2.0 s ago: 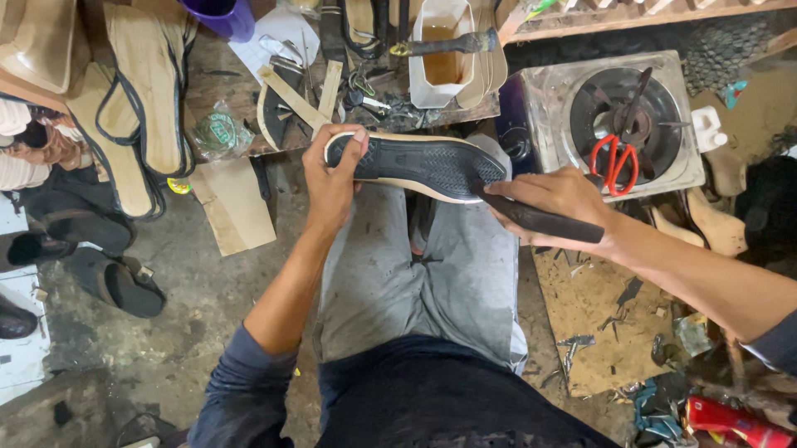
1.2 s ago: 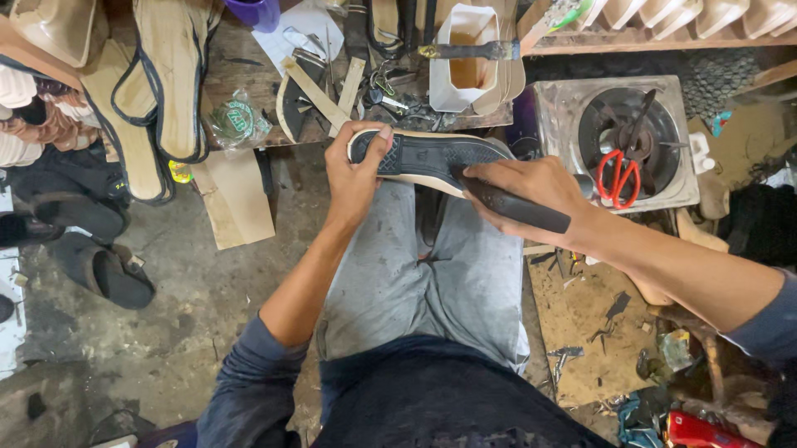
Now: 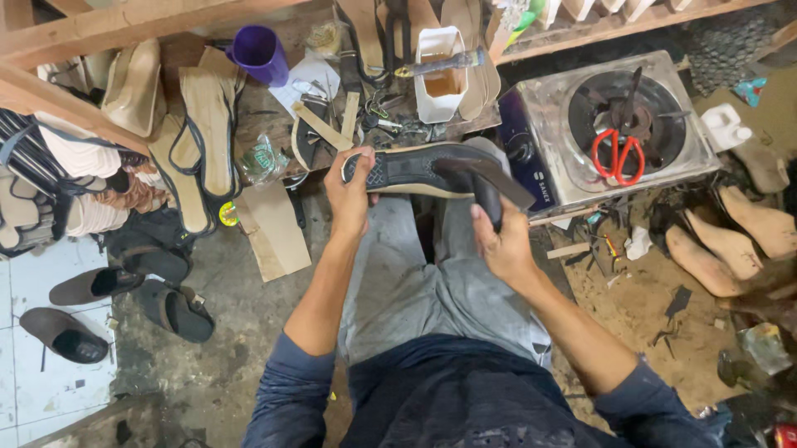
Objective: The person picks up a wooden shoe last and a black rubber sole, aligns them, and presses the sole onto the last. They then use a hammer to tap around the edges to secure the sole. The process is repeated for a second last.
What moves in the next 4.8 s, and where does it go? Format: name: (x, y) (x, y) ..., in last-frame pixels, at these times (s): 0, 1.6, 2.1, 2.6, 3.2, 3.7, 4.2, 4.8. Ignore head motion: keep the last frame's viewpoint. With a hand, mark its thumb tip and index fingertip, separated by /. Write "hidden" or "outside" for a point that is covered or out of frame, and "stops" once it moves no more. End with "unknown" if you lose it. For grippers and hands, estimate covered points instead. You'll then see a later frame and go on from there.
beige shoe on wooden last with black sole: (421, 171) (448, 168) (444, 170) (445, 176) (444, 196) (427, 190) (433, 212) (473, 173)
hammer with black handle and long metal head: (487, 189) (426, 192) (418, 190) (445, 214) (515, 348) stops
left hand: (369, 152)/(370, 148) (359, 141)/(386, 140) (348, 142)/(389, 148) (356, 150)/(389, 157) (350, 168)/(401, 164) (449, 227)/(400, 131) (444, 239)/(397, 152) (354, 206)/(364, 178)
right hand: (491, 206)/(493, 198) (469, 223)/(467, 195) (428, 212)/(436, 200) (441, 244)/(447, 229) (506, 248)/(537, 204) (442, 252)/(456, 160) (421, 270)/(444, 183) (597, 184)/(539, 147)

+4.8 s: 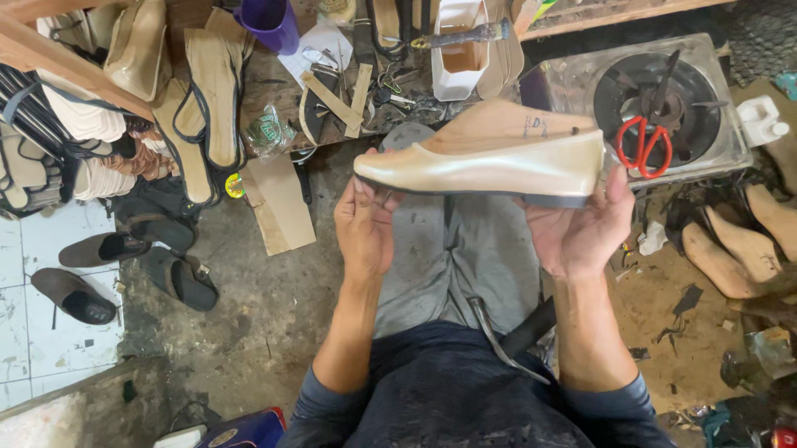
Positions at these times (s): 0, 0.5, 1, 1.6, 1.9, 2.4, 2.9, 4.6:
beige shoe on wooden last with black sole: (488, 156) (468, 156) (441, 177) (448, 159) (458, 167) (435, 196) (639, 125) hidden
left hand: (361, 184)/(373, 156) (357, 177)/(353, 146) (385, 160)/(414, 135) (375, 160)/(389, 131) (337, 160)/(338, 116) (362, 133)/(378, 103) (410, 250)/(387, 209) (414, 202)/(421, 178)
right hand: (623, 175)/(563, 131) (520, 221)/(539, 133) (442, 223)/(467, 146) (459, 223)/(496, 133) (503, 205)/(506, 152) (459, 257)/(473, 204) (630, 184)/(624, 141) unknown

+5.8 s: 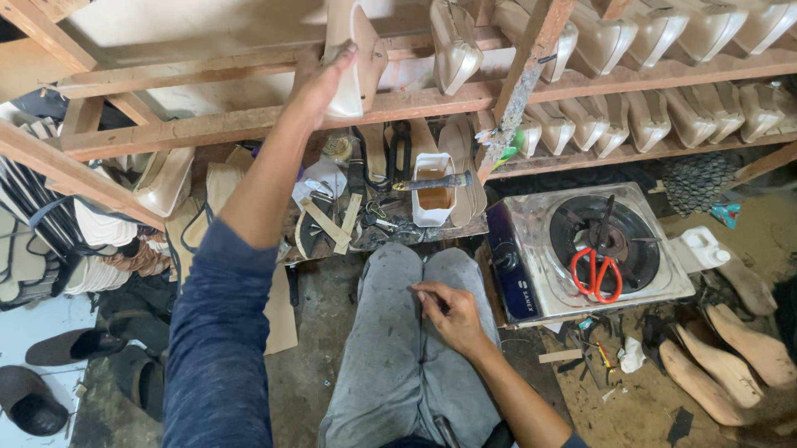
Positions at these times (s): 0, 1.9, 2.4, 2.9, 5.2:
wooden last with beige upper: (351, 57) (375, 273) (397, 284) (388, 278) (385, 276)
left hand: (369, 35)/(344, 43) (367, 262)/(362, 236) (391, 277)/(387, 254) (380, 268)/(375, 244) (376, 262)/(370, 238)
right hand: (422, 294)/(415, 287) (407, 272)/(400, 235) unknown

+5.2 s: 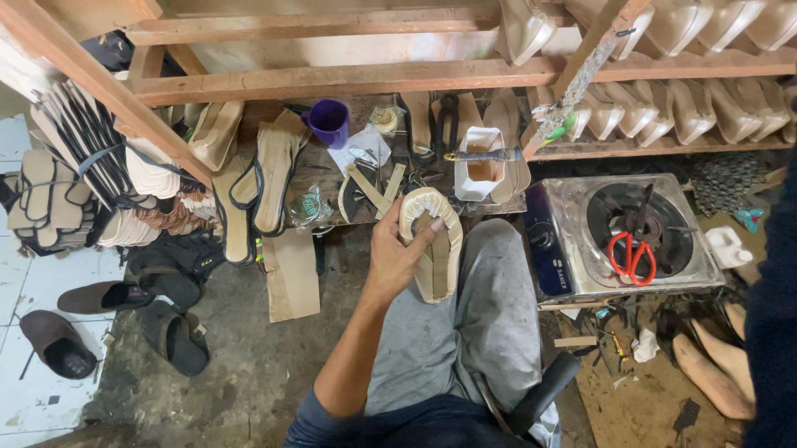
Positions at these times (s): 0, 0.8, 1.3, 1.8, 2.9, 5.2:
wooden last with beige upper: (432, 244) (417, 242) (412, 246) (407, 243) (407, 248) (417, 261)
black rubber sole: hidden hidden hidden (574, 244) (507, 278) hidden
left hand: (439, 223)/(432, 201) (427, 230)/(412, 202) (407, 229)/(400, 206) (398, 222)/(396, 207) (402, 232)/(395, 213) (426, 257)/(408, 234)

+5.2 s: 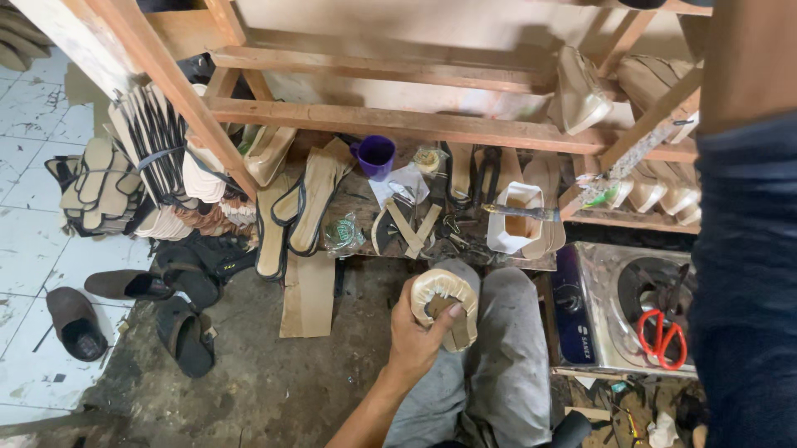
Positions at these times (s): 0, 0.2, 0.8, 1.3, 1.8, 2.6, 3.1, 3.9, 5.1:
wooden last with beige upper: (447, 309) (446, 309) (446, 309) (450, 316) (448, 314) (449, 301) (447, 294) (470, 299) (482, 315)
black rubber sole: hidden hidden hidden (391, 109) (415, 110) (417, 109) (486, 138) hidden hidden
black rubber sole: hidden hidden hidden hidden (444, 75) (477, 106) (517, 185) (506, 321) (489, 334)
left hand: (457, 306)/(441, 280) (458, 308)/(442, 282) (460, 308)/(443, 283) (466, 319)/(450, 292) (462, 316)/(446, 287) (460, 299)/(444, 276) (450, 287)/(440, 256) (458, 256)/(477, 241) (494, 303)/(492, 273)

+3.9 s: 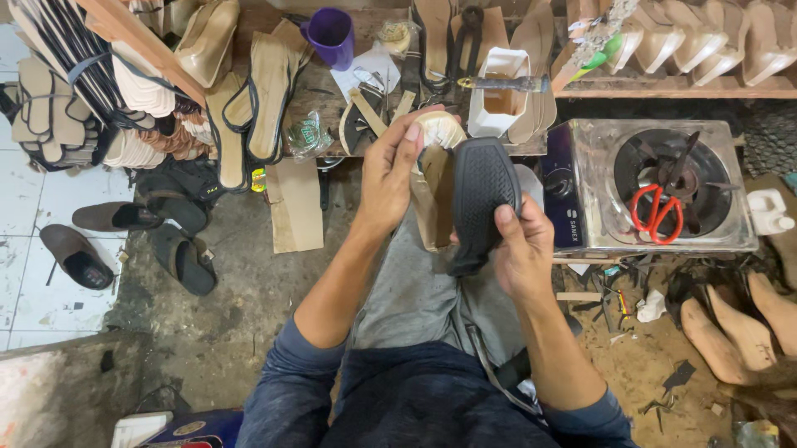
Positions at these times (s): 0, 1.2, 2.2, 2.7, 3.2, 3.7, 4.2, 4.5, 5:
wooden last with beige upper: (435, 178) (446, 192) (409, 200) (390, 199) (393, 189) (448, 183) (466, 288) (469, 276) (470, 269)
black rubber sole: (482, 203) (464, 219) (412, 216) (388, 212) (394, 200) (449, 201) (469, 308) (467, 300) (467, 293)
left hand: (415, 127)/(441, 109) (458, 177)/(456, 143) (402, 168)/(409, 146) (361, 149)/(368, 130) (385, 170)/(373, 131) (425, 191)/(397, 164) (449, 339)/(436, 316) (462, 280)/(456, 258) (462, 271)/(455, 249)
right hand: (501, 208)/(487, 193) (482, 215)/(475, 213) (427, 216)/(422, 224) (410, 222)/(410, 237) (415, 209)/(410, 226) (514, 255)/(500, 241) (479, 292)/(491, 270) (478, 291)/(501, 263) (477, 284)/(495, 258)

